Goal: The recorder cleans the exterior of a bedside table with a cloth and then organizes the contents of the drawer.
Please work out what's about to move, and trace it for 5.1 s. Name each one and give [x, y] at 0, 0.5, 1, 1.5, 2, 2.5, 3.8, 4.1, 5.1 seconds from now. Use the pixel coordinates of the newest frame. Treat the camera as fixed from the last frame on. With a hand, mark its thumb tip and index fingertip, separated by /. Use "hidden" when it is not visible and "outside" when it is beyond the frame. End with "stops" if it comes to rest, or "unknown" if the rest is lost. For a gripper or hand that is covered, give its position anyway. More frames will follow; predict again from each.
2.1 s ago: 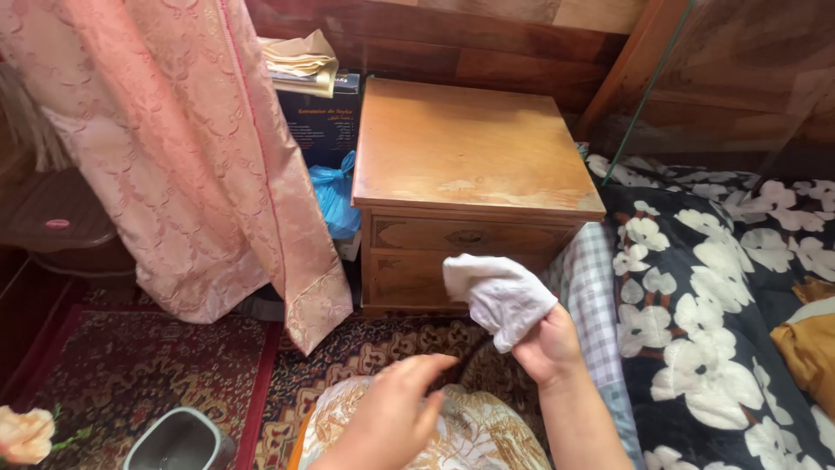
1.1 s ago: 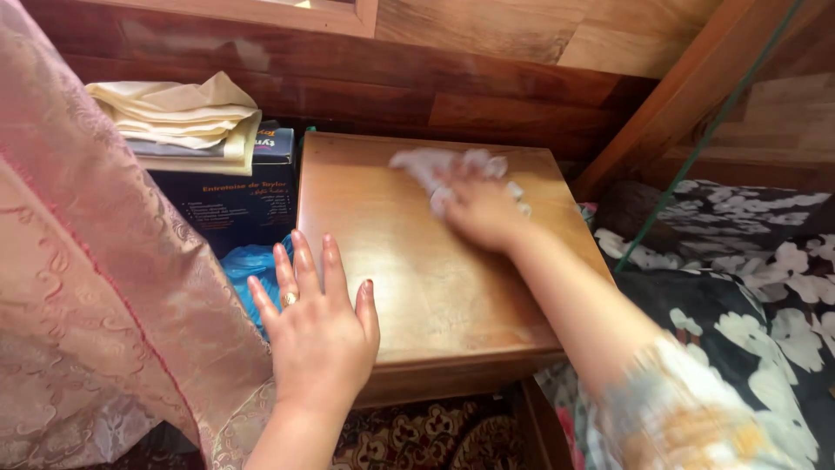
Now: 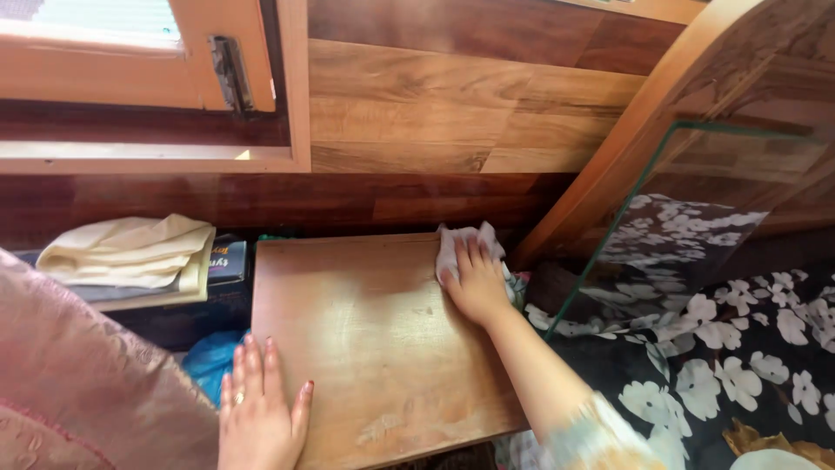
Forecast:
white cleaning cloth: [466, 248] [482, 289] [327, 245] [344, 247] [478, 275] [494, 343] [298, 287] [420, 335] [368, 385]
left hand: [308, 384]/[264, 340] [304, 371]/[266, 329] [309, 370]/[275, 329] [305, 376]/[269, 335] [297, 380]/[261, 341] [304, 377]/[269, 338] [298, 371]/[258, 337] [291, 376]/[254, 343] [252, 411]/[230, 360]
right hand: [444, 275]/[460, 241] [465, 320]/[471, 287] [305, 271]/[309, 232] [338, 270]/[339, 236] [472, 308]/[482, 275] [478, 380]/[487, 336] [289, 334]/[289, 289] [419, 384]/[422, 335] [383, 432]/[370, 380]

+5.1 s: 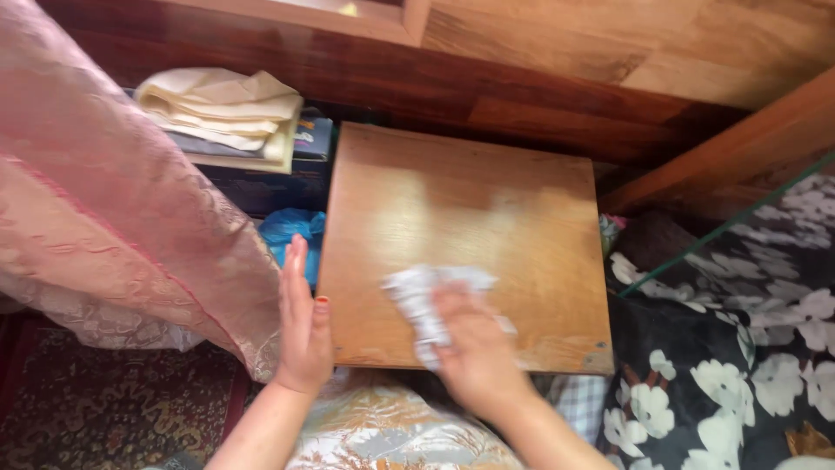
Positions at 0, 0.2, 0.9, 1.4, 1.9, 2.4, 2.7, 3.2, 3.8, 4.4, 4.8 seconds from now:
white cleaning cloth: [433, 298] [582, 304] [373, 295] [419, 315] [468, 316] [357, 216] [378, 143] [553, 164] [572, 286] [380, 297] [578, 338]
left hand: [321, 301]/[300, 242] [314, 299]/[297, 246] [293, 298]/[296, 242] [313, 326]/[290, 263] [308, 322]/[297, 264] [350, 298]/[300, 254] [370, 288]/[320, 237] [362, 287]/[314, 239] [360, 283]/[320, 235] [347, 327]/[307, 248] [355, 306]/[337, 248]
right hand: [440, 346]/[436, 293] [573, 343]/[589, 295] [361, 363]/[353, 298] [434, 375]/[412, 318] [470, 375]/[451, 316] [362, 261]/[344, 205] [369, 172]/[375, 128] [545, 188]/[560, 154] [546, 321]/[573, 277] [376, 357]/[371, 293] [561, 385]/[570, 341]

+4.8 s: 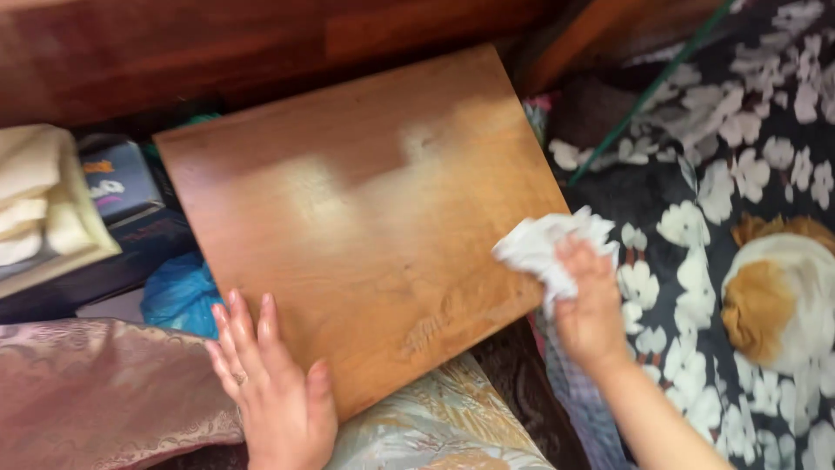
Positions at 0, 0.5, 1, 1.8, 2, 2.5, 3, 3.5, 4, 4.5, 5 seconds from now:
white cleaning cloth: [553, 248] [427, 332] [547, 308] [395, 428] outside [603, 332] [558, 360] [565, 360] [376, 442] [531, 307] [399, 349]
left hand: [325, 360]/[262, 300] [350, 356]/[287, 298] [413, 454]/[376, 432] outside outside outside outside outside outside outside/[411, 469] outside/[424, 455]
right hand: [557, 300]/[548, 255] [428, 376]/[419, 357] [542, 328]/[553, 324] [398, 442]/[395, 457] outside [600, 337]/[613, 331] [574, 348]/[577, 349] [563, 365]/[569, 363] [382, 451]/[365, 455] [519, 325]/[535, 306] [397, 373]/[377, 373]

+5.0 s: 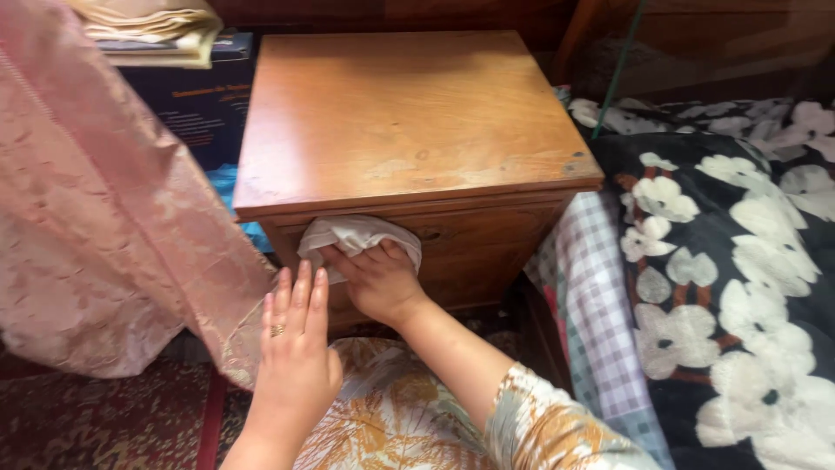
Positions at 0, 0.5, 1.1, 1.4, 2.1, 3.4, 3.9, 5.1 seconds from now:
white cleaning cloth: [355, 240] [521, 226] [423, 246] [321, 286] [296, 267] [382, 263] [490, 264] [382, 288]
left hand: [320, 344]/[318, 271] [344, 363]/[346, 293] [317, 379]/[303, 312] [282, 398]/[260, 329] [264, 424]/[222, 359] [307, 399]/[295, 328] [348, 391]/[342, 320] [298, 386]/[277, 332]
right hand: [351, 276]/[325, 247] [486, 247]/[530, 215] [402, 284]/[400, 246] [341, 317]/[321, 300] [311, 295]/[291, 261] [386, 276]/[384, 248] [458, 265]/[518, 246] [403, 288]/[393, 280]

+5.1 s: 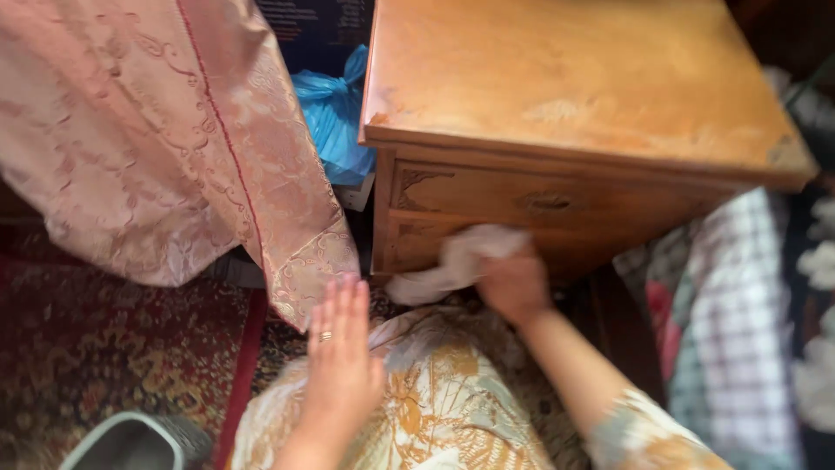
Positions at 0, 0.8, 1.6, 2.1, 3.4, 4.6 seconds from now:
white cleaning cloth: [463, 257] [500, 276] [626, 249] [557, 287] [568, 284] [434, 293]
left hand: [361, 348]/[354, 283] [407, 285]/[377, 239] [423, 294]/[414, 252] [432, 301]/[439, 261] [416, 281]/[402, 239] [376, 271]/[364, 229]
right hand: [487, 264]/[479, 252] [530, 250]/[532, 254] [600, 245]/[635, 247] [552, 278]/[555, 266] [541, 279]/[551, 270] [383, 289]/[433, 283]

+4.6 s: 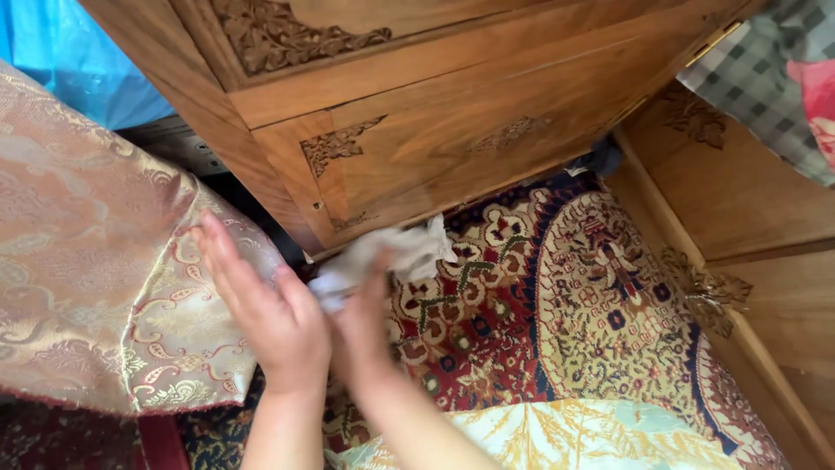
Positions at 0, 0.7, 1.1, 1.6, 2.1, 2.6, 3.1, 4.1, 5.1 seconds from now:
white cleaning cloth: [389, 256] [452, 41] [359, 252] [341, 260] [367, 248] [464, 215] [425, 219] [447, 224] [409, 232]
left hand: [281, 277]/[214, 220] [223, 275]/[182, 219] [225, 290]/[189, 228] [226, 291]/[186, 231] [273, 279]/[230, 218] [288, 269]/[245, 213] [298, 267]/[253, 212] [393, 288]/[399, 263] [308, 280]/[294, 259]
right hand: [311, 288]/[380, 242] [314, 141]/[385, 59] [367, 288]/[333, 271] [359, 296]/[332, 284] [404, 286]/[388, 269] [486, 246]/[488, 222] [433, 216]/[447, 204] [463, 216]/[471, 213] [413, 238]/[411, 238]

